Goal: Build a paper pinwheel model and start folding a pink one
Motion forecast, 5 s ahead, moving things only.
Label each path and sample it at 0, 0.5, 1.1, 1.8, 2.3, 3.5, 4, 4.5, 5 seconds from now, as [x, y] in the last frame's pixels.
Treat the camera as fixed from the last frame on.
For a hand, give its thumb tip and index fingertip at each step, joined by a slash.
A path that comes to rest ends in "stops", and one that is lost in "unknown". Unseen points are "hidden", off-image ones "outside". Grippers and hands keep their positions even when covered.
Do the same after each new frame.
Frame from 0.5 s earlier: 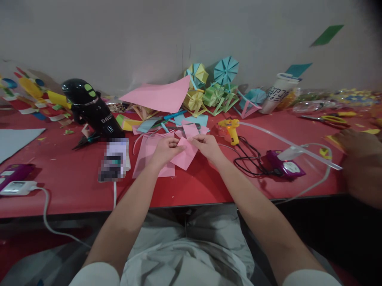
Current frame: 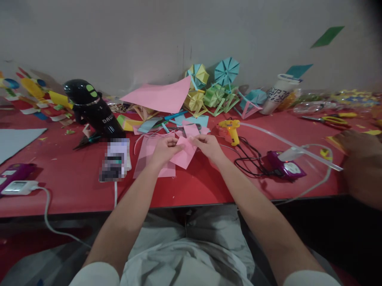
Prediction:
folded pink paper: [184, 153] [183, 150] [182, 144] [189, 138] [186, 141] stops
left hand: [186, 146]/[183, 145] [185, 144]/[182, 143] [179, 141]/[179, 137] [181, 142]/[179, 140] [180, 144]/[176, 135] stops
right hand: [189, 138]/[191, 145] [190, 138]/[188, 143] [186, 143]/[187, 135] [188, 142]/[186, 139] [192, 139]/[194, 139] [191, 139]/[195, 141] [190, 141]/[196, 140] [189, 140]/[194, 142] [188, 142]/[196, 146]

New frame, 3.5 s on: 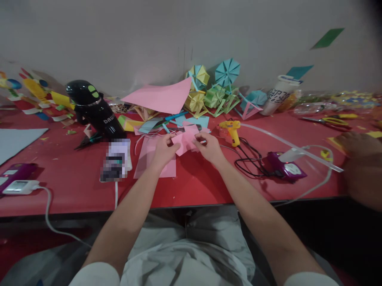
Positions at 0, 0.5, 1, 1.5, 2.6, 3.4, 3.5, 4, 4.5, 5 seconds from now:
left hand: [180, 145]/[179, 137] [181, 145]/[180, 138] [180, 145]/[180, 138] [181, 144]/[179, 137] [180, 144]/[180, 140] [186, 150]/[189, 141] [187, 151]/[191, 141] [187, 151]/[193, 142] [182, 146]/[185, 140] [174, 146]/[181, 138]
right hand: [192, 140]/[195, 142] [191, 141]/[197, 140] [190, 140]/[195, 143] [189, 142]/[197, 146] [190, 151]/[181, 145] [195, 146]/[191, 138] [194, 147]/[189, 139] [197, 146]/[190, 141] [193, 147]/[189, 139] [185, 156]/[183, 140]

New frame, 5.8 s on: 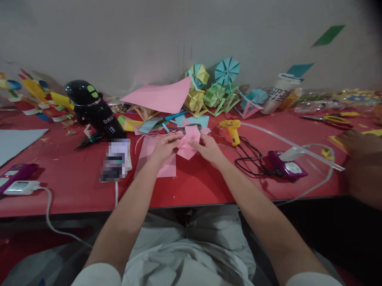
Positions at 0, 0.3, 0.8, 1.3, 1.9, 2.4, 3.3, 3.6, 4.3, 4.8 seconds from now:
right hand: [189, 141]/[188, 141] [190, 140]/[191, 142] [191, 138]/[194, 143] [186, 150]/[188, 138] [186, 144]/[185, 139] [188, 142]/[187, 142] stops

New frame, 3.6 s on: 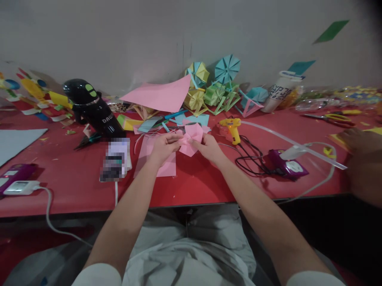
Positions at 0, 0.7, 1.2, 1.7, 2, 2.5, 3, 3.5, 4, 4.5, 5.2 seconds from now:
right hand: [188, 141]/[188, 141] [189, 140]/[191, 143] [188, 141]/[189, 142] [187, 143]/[188, 140] [187, 145]/[189, 142] [188, 144]/[189, 141] [186, 146]/[186, 140] [189, 145]/[187, 143] [195, 132]/[195, 140] [189, 140]/[188, 141] [188, 142]/[189, 142]

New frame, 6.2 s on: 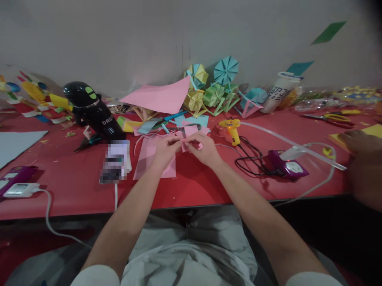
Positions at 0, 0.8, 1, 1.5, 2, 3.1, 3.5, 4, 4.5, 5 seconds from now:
left hand: [184, 141]/[185, 140] [181, 140]/[180, 137] [183, 140]/[176, 134] [184, 146]/[185, 140] [182, 140]/[183, 141] [179, 135]/[178, 137] [181, 140]/[182, 139] [181, 139]/[181, 140] [185, 147]/[189, 137] [187, 144]/[187, 142]
right hand: [186, 143]/[185, 143] [189, 140]/[191, 137] [190, 144]/[190, 137] [190, 140]/[192, 136] [188, 142]/[187, 140] [196, 138]/[190, 139] [191, 140]/[194, 136] [190, 139]/[197, 142] [190, 140]/[192, 143] [190, 141]/[189, 142]

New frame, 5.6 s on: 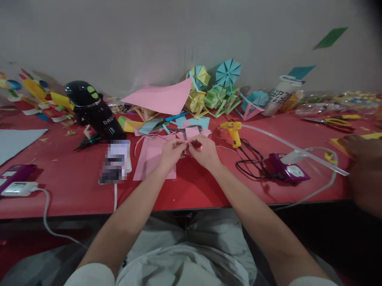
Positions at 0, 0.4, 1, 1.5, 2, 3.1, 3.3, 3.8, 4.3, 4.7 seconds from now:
folded pink paper: [188, 145] [187, 144] [186, 136] [188, 136] [189, 138] [186, 146] [186, 147] [190, 141] stops
left hand: [188, 144]/[186, 144] [186, 144]/[185, 144] [178, 139]/[178, 135] [180, 136]/[178, 136] [184, 142]/[181, 139] [192, 148]/[187, 144] [192, 147]/[187, 140] [192, 151]/[186, 140] [188, 146]/[181, 146] [184, 143]/[183, 145]
right hand: [190, 145]/[189, 145] [189, 146]/[185, 144] [183, 150]/[178, 144] [192, 135]/[194, 140] [190, 141]/[193, 145] [191, 140]/[192, 147] [190, 140]/[192, 148] [197, 134]/[197, 141] stops

